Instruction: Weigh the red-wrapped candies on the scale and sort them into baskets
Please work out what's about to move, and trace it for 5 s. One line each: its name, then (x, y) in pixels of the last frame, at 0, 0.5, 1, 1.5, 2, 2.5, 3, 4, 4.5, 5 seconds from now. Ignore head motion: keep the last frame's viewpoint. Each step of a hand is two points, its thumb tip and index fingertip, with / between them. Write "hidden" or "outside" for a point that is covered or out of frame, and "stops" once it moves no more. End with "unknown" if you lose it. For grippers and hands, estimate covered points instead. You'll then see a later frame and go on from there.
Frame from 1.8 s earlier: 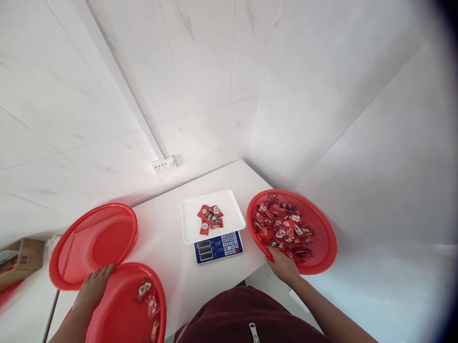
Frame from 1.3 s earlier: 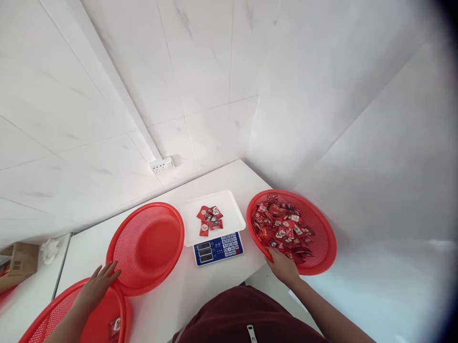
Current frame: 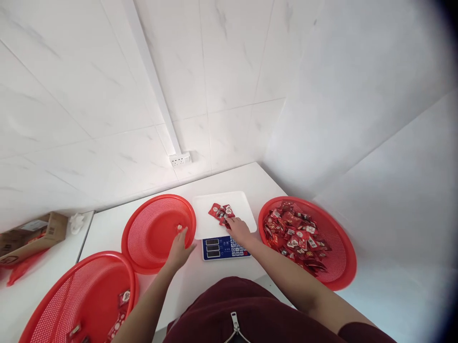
bunch of red-wrapped candies: (222, 213) (223, 212) (218, 213) (216, 213) (215, 208) (151, 241) stops
left hand: (194, 242)/(186, 227) (183, 258)/(186, 242) (176, 266)/(184, 248) (175, 266)/(184, 248) (176, 266)/(184, 249) (175, 265)/(183, 249) (178, 259)/(183, 245) unknown
right hand: (228, 229)/(225, 220) (202, 222)/(202, 209) (226, 214)/(222, 210) (221, 223)/(214, 220) (206, 220)/(199, 211) (216, 220)/(216, 223) (243, 220)/(243, 214) (293, 246)/(285, 240) (285, 234)/(289, 217) (289, 242)/(285, 229)

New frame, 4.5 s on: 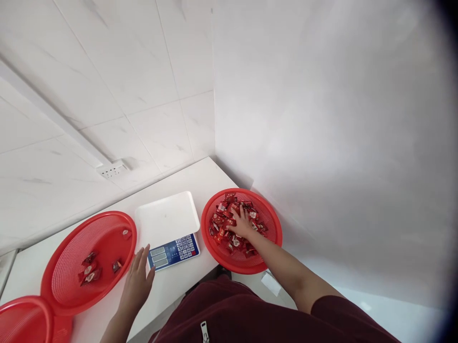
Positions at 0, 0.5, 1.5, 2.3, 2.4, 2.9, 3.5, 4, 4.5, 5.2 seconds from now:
handful of red-wrapped candies: hidden (227, 232) (175, 240) (171, 218) (165, 217) stops
handful of red and orange candies: hidden hidden hidden hidden hidden hidden (229, 233) (236, 230) (231, 215) (178, 222)
left hand: (151, 264)/(148, 246) (160, 264)/(160, 248) (160, 238)/(164, 240) (150, 259)/(154, 258) (147, 262)/(150, 260) (148, 262)/(152, 260) (158, 261)/(160, 259) (159, 261)/(161, 259) (155, 264)/(158, 262) (144, 272)/(148, 270)
right hand: (228, 227)/(232, 209) (232, 233)/(230, 222) (168, 246)/(171, 238) (168, 226)/(178, 213) (174, 225)/(183, 216) (172, 219)/(176, 213) (219, 247)/(220, 232) (231, 223)/(229, 223) (227, 216)/(229, 216) (172, 224)/(177, 217)

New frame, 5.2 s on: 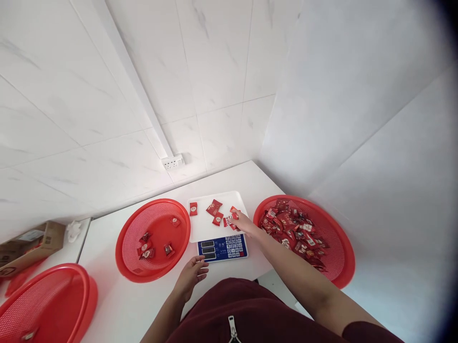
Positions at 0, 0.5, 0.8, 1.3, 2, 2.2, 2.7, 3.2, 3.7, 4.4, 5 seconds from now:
red plastic mesh basket: (43, 307) (43, 307) (43, 307) (43, 307) (43, 307) (43, 307) (43, 307) (43, 307) (43, 307) (43, 307) (55, 284)
red plastic mesh basket: (153, 240) (153, 240) (153, 240) (153, 240) (153, 240) (153, 240) (153, 240) (153, 240) (153, 240) (153, 240) (148, 262)
handful of red and orange candies: (231, 218) (235, 210) (235, 210) (235, 210) (223, 214) stops
left hand: (205, 259)/(205, 258) (205, 246)/(205, 245) (204, 216)/(200, 206) (223, 214)/(218, 201) (229, 237)/(231, 222) (224, 261)/(226, 247) (210, 250)/(210, 235) (186, 243)/(190, 228) (220, 238)/(219, 219) (188, 225)/(182, 213) unknown
right hand: (227, 218)/(229, 212) (233, 228)/(232, 224) (256, 243)/(254, 238) (267, 260)/(265, 255) (265, 255)/(263, 249) (278, 237)/(279, 231) (258, 254)/(262, 235) (263, 253)/(263, 239) stops

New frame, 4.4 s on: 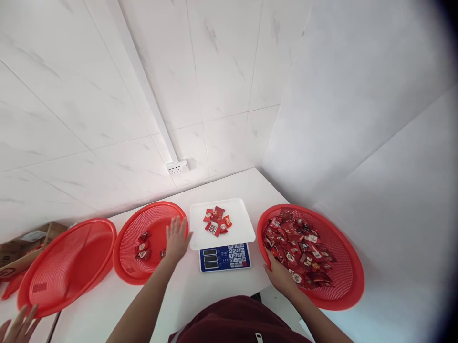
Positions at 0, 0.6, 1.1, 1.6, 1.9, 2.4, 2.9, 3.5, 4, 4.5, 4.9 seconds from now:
red plastic mesh basket: (67, 267) (64, 274) (62, 279) (109, 239) (139, 235) (156, 240) stops
red plastic mesh basket: (151, 242) (146, 271) (143, 292) (122, 310) (103, 293) stops

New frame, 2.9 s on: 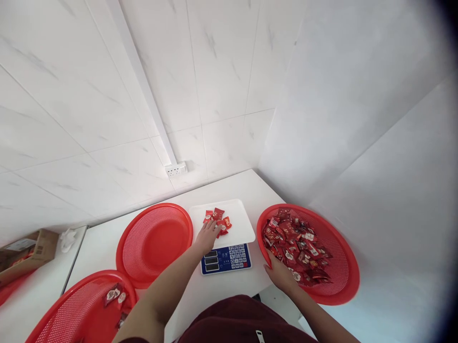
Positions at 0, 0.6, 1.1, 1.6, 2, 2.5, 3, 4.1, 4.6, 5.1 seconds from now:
handful of red-wrapped candies: (217, 219) (217, 219) (219, 218) (220, 220) (220, 220) (225, 222) (161, 241) (150, 253) stops
handful of red and orange candies: (227, 223) (227, 223) (227, 223) (227, 223) (227, 223) (228, 223) (169, 237) (163, 241) stops
left hand: (211, 237)/(222, 226) (183, 227)/(184, 216) (229, 231)/(225, 212) (208, 216)/(208, 210) (192, 222)/(191, 216) (227, 225)/(233, 224) (180, 236)/(172, 229) (218, 248)/(216, 240) (217, 254)/(215, 245) (225, 259)/(224, 249)
right hand: (268, 264)/(267, 249) (268, 265)/(266, 249) (269, 266)/(266, 249) (270, 268)/(266, 250) (270, 268)/(266, 250) (270, 268)/(266, 250) (276, 257)/(276, 246) (268, 247)/(268, 230) (305, 253)/(299, 249) (286, 253)/(282, 244)

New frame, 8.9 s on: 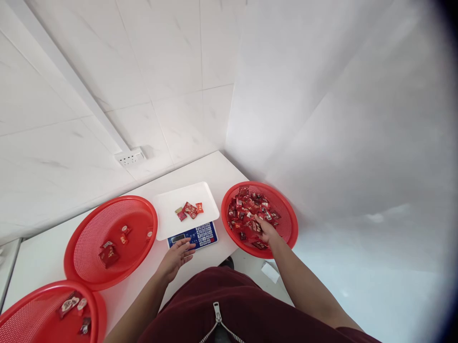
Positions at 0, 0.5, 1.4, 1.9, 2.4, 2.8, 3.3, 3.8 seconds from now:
few red-wrapped candies: (255, 226) (256, 221) (213, 239) (201, 236) (173, 220) stops
left hand: (190, 242)/(190, 239) (191, 243)/(191, 241) (180, 224)/(179, 221) (193, 231)/(191, 232) (177, 229)/(178, 227) (183, 238)/(185, 237) stops
right hand: (252, 215)/(249, 218) (255, 213)/(256, 213) (206, 237)/(205, 236) (197, 248)/(197, 247) (216, 232)/(213, 232) (247, 223)/(247, 221) (245, 229)/(241, 226) (225, 209)/(224, 206)

